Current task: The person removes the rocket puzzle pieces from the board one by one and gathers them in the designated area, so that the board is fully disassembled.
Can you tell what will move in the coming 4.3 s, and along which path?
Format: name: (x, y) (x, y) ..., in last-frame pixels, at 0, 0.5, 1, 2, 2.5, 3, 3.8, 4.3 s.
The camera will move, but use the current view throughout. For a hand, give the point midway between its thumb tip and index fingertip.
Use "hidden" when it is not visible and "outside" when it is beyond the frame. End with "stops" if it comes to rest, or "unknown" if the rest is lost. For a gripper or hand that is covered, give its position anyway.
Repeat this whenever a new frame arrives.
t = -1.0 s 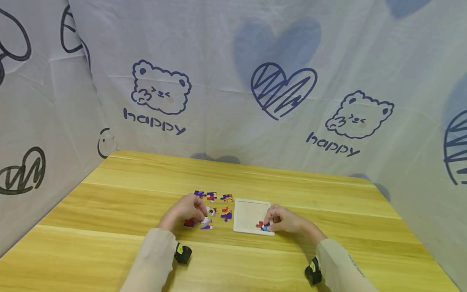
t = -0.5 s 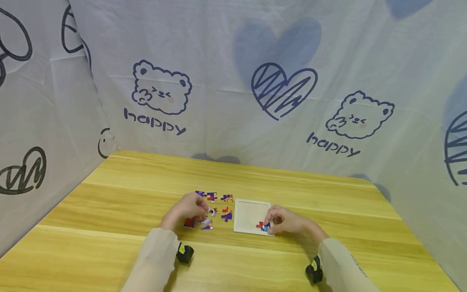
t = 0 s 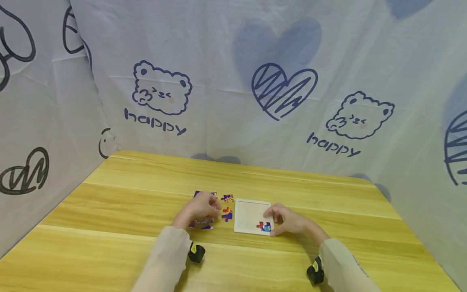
red and blue puzzle piece: (264, 226) (264, 226) (264, 226) (264, 226) (264, 226) (265, 226) (262, 223) (248, 217)
left hand: (219, 208) (235, 211) (250, 215) (258, 221) (259, 221) (258, 219) (255, 215) (242, 210)

